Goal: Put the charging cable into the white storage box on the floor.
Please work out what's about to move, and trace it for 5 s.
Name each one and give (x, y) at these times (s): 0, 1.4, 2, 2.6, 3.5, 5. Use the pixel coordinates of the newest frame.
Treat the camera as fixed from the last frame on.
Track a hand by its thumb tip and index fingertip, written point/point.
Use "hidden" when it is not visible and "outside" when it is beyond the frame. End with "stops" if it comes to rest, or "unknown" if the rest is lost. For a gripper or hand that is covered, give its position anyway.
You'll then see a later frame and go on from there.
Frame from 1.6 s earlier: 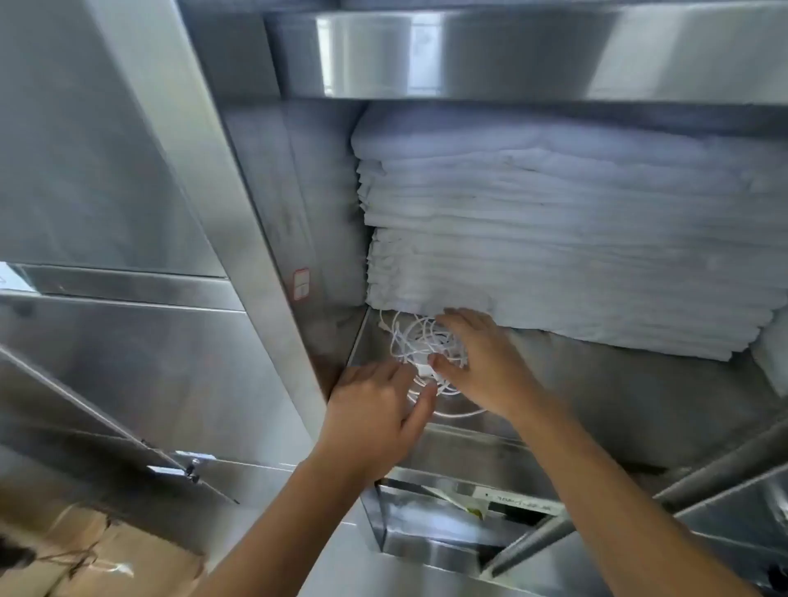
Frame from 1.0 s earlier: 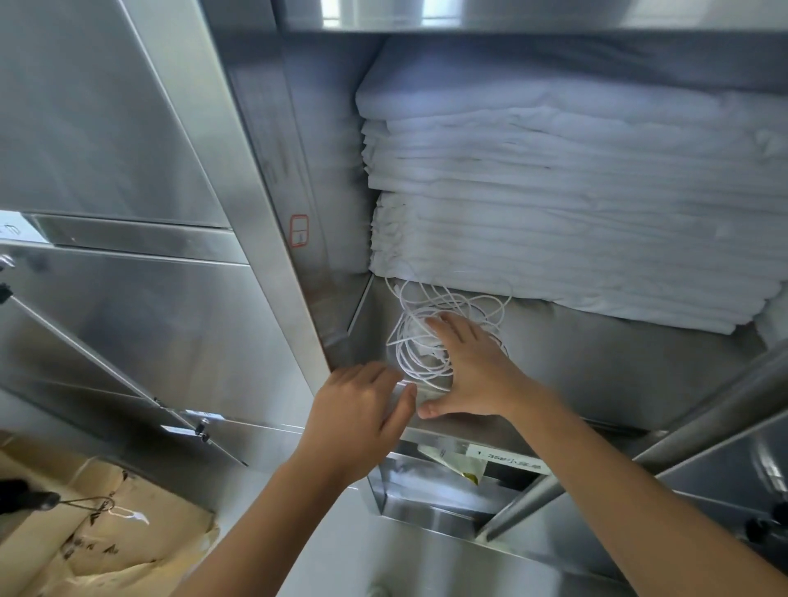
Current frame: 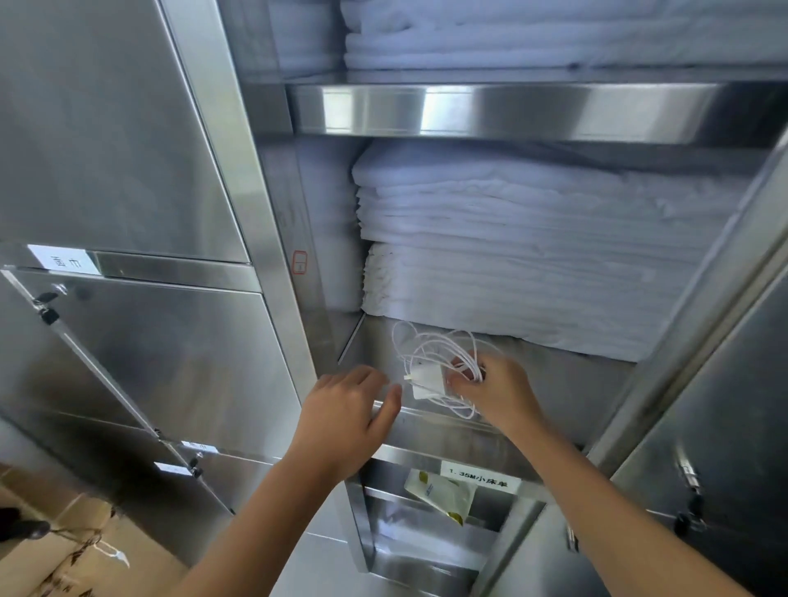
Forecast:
white charging cable with plug: (437, 372) (433, 366) (450, 369) (438, 453) hidden hidden
left hand: (395, 386)/(388, 397) (391, 363)/(388, 376) (396, 360)/(395, 365) (374, 478)/(370, 468) unknown
right hand: (448, 381)/(455, 379) (437, 390)/(439, 371) (443, 383)/(463, 366) (435, 474)/(463, 424) unknown

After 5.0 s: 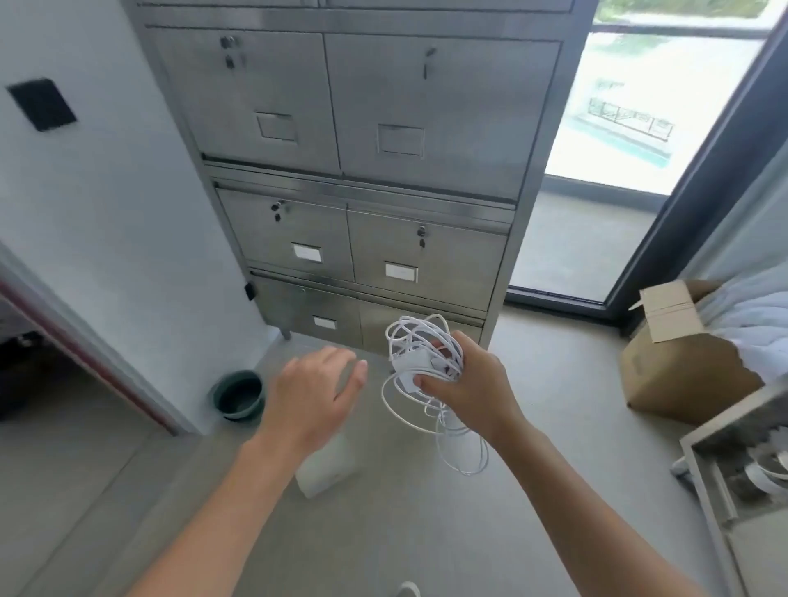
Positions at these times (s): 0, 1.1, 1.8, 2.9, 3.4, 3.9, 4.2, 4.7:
white charging cable with plug: (422, 369) (213, 275) (230, 250) (248, 364) (274, 407) (263, 400) (267, 401) (287, 418)
left hand: (361, 363)/(356, 371) (202, 300)/(206, 305) (219, 277)/(222, 285) (241, 372)/(246, 377) (280, 409)/(287, 411) (284, 400)/(291, 403) (284, 399)/(293, 398) (283, 409)/(289, 409)
right hand: (417, 382)/(435, 364) (244, 306)/(253, 283) (246, 282)/(262, 276) (265, 379)/(279, 379) (295, 412)/(307, 410) (297, 404)/(306, 402) (298, 406)/(306, 403) (310, 424)/(319, 422)

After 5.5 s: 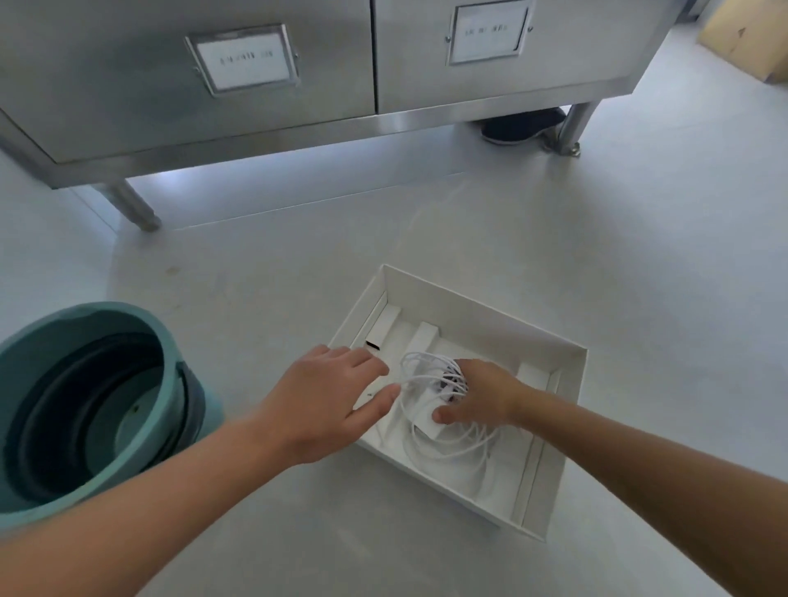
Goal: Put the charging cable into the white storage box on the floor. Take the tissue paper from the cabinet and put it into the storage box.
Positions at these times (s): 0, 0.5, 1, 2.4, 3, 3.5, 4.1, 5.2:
white charging cable with plug: (437, 409) (441, 409) (435, 429) (503, 465) (503, 465) (503, 465) hidden hidden
left hand: (396, 384)/(385, 380) (396, 391)/(390, 382) (396, 393)/(385, 381) (425, 287)/(409, 286) unknown
right hand: (430, 415)/(439, 385) (419, 425)/(423, 344) (427, 456)/(420, 373) (456, 304)/(468, 247) unknown

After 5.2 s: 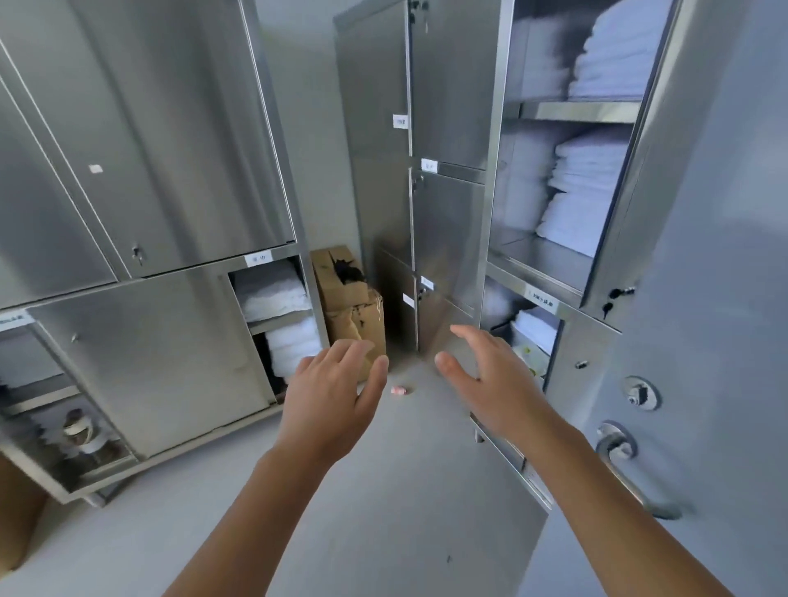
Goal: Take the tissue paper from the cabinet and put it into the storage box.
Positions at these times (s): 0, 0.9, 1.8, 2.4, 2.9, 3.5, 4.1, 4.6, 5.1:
left hand: (380, 360)/(372, 356) (417, 244)/(417, 248) (437, 201)/(439, 210) (498, 227)/(506, 235) (526, 226)/(538, 234) (523, 113)/(542, 114) (526, 118)/(546, 121) (538, 200)/(548, 211) (531, 210)/(542, 218)
right hand: (442, 352)/(453, 324) (445, 244)/(459, 236) (447, 204)/(461, 199) (513, 230)/(540, 232) (541, 235)/(579, 233) (544, 112)/(581, 93) (548, 122)/(584, 104) (543, 210)/(574, 210) (576, 223)/(607, 224)

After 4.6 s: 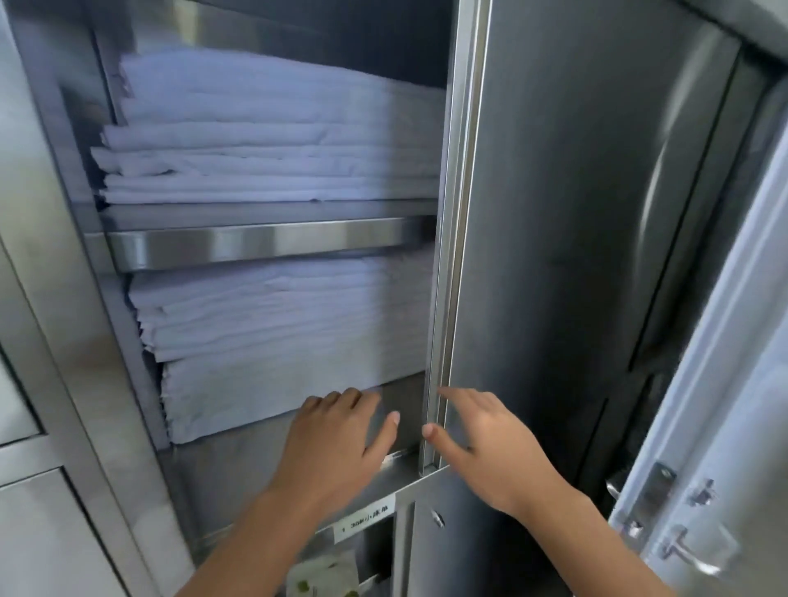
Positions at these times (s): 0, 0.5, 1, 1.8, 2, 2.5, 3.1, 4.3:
steel sliding cabinet door: (566, 228) (566, 228) (566, 228) (431, 263) (398, 266) (338, 277) (343, 277) (385, 326)
left hand: (392, 413)/(375, 413) (365, 434)/(353, 429) (335, 434)/(320, 434) (202, 514)/(188, 504) (138, 535)/(135, 513) (30, 571)/(43, 548) (12, 572)/(34, 552) (459, 470)/(429, 465)
right hand: (426, 421)/(438, 386) (423, 398)/(436, 374) (409, 401)/(422, 380) (290, 459)/(309, 415) (241, 476)/(269, 426) (138, 514)/(172, 456) (117, 529)/(163, 461) (494, 451)/(491, 413)

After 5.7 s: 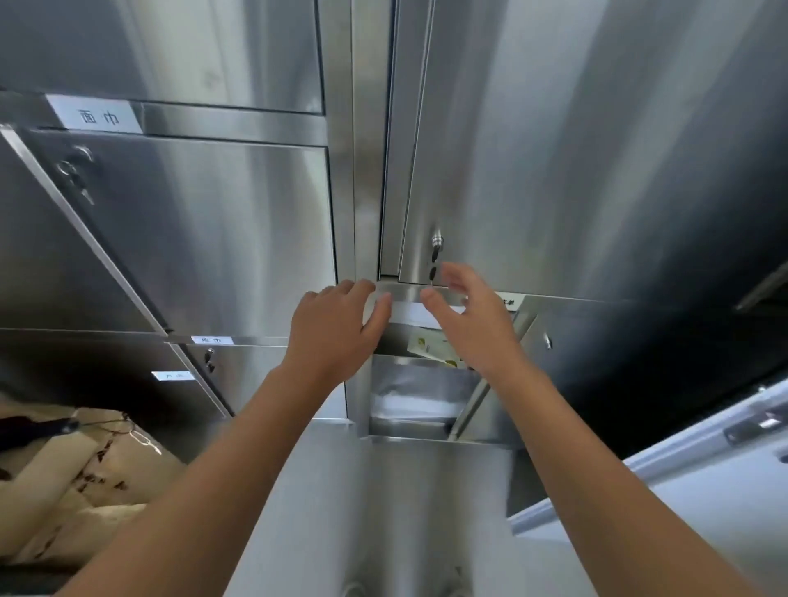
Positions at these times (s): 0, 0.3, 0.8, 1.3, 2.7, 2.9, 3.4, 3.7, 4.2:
left hand: (386, 297)/(374, 294) (405, 315)/(392, 317) (434, 366)/(418, 368) (430, 382)/(420, 387) (410, 372)/(404, 373) (412, 370)/(406, 372) (413, 362)/(408, 364) (411, 363)/(406, 366) (409, 369)/(404, 371)
right hand: (423, 289)/(439, 264) (442, 311)/(454, 292) (462, 360)/(467, 345) (453, 387)/(458, 376) (429, 372)/(434, 357) (426, 371)/(432, 355) (431, 367)/(438, 345) (429, 370)/(434, 349) (433, 373)/(436, 358)

